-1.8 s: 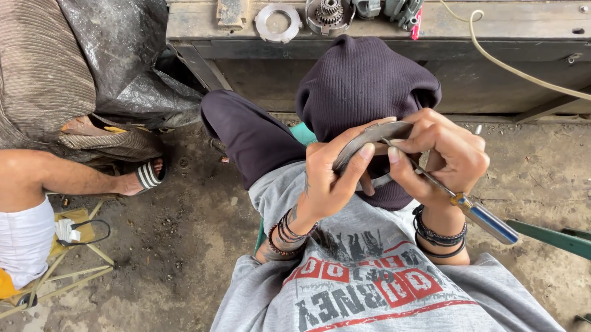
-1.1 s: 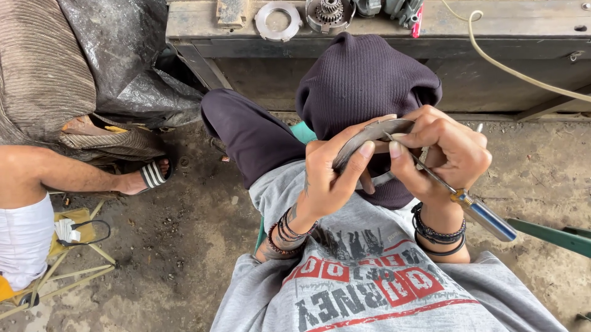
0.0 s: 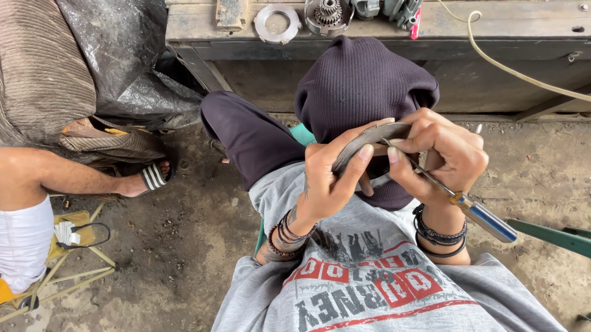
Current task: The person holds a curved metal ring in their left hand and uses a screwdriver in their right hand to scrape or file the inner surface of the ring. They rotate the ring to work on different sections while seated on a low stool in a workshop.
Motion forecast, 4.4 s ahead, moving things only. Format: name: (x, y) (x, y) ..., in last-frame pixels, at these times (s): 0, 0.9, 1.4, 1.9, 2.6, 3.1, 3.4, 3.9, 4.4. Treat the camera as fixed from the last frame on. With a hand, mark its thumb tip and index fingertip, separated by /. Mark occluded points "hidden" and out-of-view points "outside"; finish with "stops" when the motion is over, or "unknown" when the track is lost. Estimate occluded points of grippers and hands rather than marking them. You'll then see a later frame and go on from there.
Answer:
grey metal ring with tabs: (371, 136) (369, 135) (374, 133) (356, 113) (368, 134) (370, 139) (367, 134) stops
blue-handled screwdriver: (458, 198) (459, 198) (477, 201) (513, 205) (462, 210) (470, 200) (462, 197) stops
left hand: (368, 146)/(383, 123) (367, 146)/(383, 123) (365, 145)/(385, 120) (322, 138)/(336, 107) (356, 149)/(372, 120) (359, 152)/(376, 126) (358, 147)/(376, 122) stops
right hand: (389, 147)/(410, 157) (389, 145)/(409, 156) (411, 159)/(420, 159) (490, 145)/(496, 154) (403, 146)/(415, 151) (403, 142)/(410, 140) (398, 137)/(408, 142) (396, 134)/(403, 140) (393, 138)/(406, 146)

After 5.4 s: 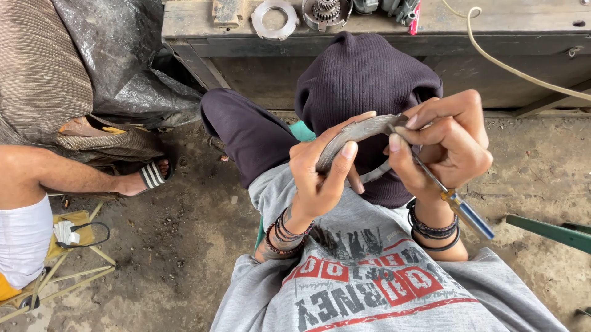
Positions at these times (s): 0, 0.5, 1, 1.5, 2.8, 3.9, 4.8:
grey metal ring with tabs: (362, 129) (363, 127) (363, 128) (363, 127) (363, 128) (369, 119) (364, 123)
blue-handled screwdriver: (448, 194) (452, 191) (451, 194) (449, 194) (454, 193) (496, 182) (469, 194)
left hand: (351, 143)/(369, 118) (353, 141)/(370, 116) (353, 141)/(370, 117) (351, 142)/(368, 117) (352, 142)/(369, 117) (345, 137)/(368, 112) (335, 148)/(348, 114)
right hand: (394, 129)/(404, 143) (396, 126)/(409, 140) (387, 137)/(406, 147) (390, 131)/(404, 141) (392, 131)/(407, 141) (457, 116)/(451, 120) (404, 137)/(408, 140)

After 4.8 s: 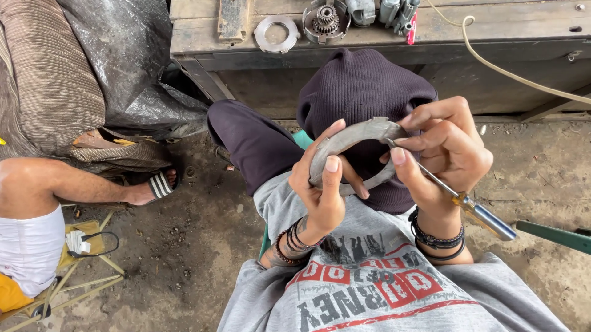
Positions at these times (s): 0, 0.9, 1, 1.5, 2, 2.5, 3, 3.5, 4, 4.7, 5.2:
grey metal ring with tabs: (359, 132) (356, 134) (357, 132) (356, 133) (356, 133) (355, 131) (355, 131) (354, 134) (354, 131) (348, 114) (355, 122)
blue-handled screwdriver: (461, 198) (455, 199) (456, 198) (453, 197) (453, 198) (452, 194) (456, 193) (454, 198) (455, 192) (506, 183) (477, 193)
left hand: (331, 156)/(344, 124) (338, 149)/(351, 124) (339, 148)/(352, 124) (338, 149)/(350, 124) (339, 149)/(351, 125) (339, 148)/(350, 122) (338, 148)/(351, 122) (337, 149)/(350, 125) (338, 148)/(351, 122) (299, 149)/(316, 110) (306, 155)/(328, 113)
right hand: (397, 144)/(402, 147) (388, 143)/(398, 148) (388, 142)/(398, 147) (388, 140)/(397, 148) (388, 140)/(400, 149) (395, 126)/(407, 141) (390, 133)/(397, 141) (386, 141)/(398, 149) (393, 129)/(408, 143) (463, 118)/(464, 123) (402, 158)/(408, 159)

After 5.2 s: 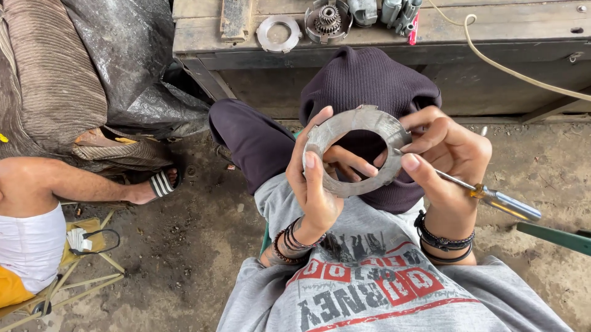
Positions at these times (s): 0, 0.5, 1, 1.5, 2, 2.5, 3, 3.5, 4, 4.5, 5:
grey metal ring with tabs: (356, 120) (372, 115) (385, 116) (375, 151) (368, 146) (365, 146) (362, 136) (364, 143) (371, 138) stops
blue-handled screwdriver: (477, 191) (489, 182) (495, 181) (490, 199) (476, 220) (467, 213) (454, 198) (478, 192) (470, 206) (470, 207) (455, 203)
left hand: (308, 153)/(330, 111) (310, 164)/(341, 108) (360, 207)/(351, 107) (342, 256)/(363, 139) (331, 178)/(379, 125) (333, 166)/(379, 137) (334, 159)/(374, 139) (329, 156)/(376, 159) (350, 162)/(365, 162) (347, 158)/(360, 144) (350, 154)/(366, 142)
right hand: (404, 156)/(409, 158) (422, 144)/(427, 148) (438, 144)/(441, 146) (427, 176)/(429, 176) (410, 170)/(419, 170) (404, 151)/(416, 158) (399, 133)/(405, 144) (400, 156)/(416, 163) (405, 161)/(416, 165) (410, 150)/(422, 156) (398, 143)/(408, 152)

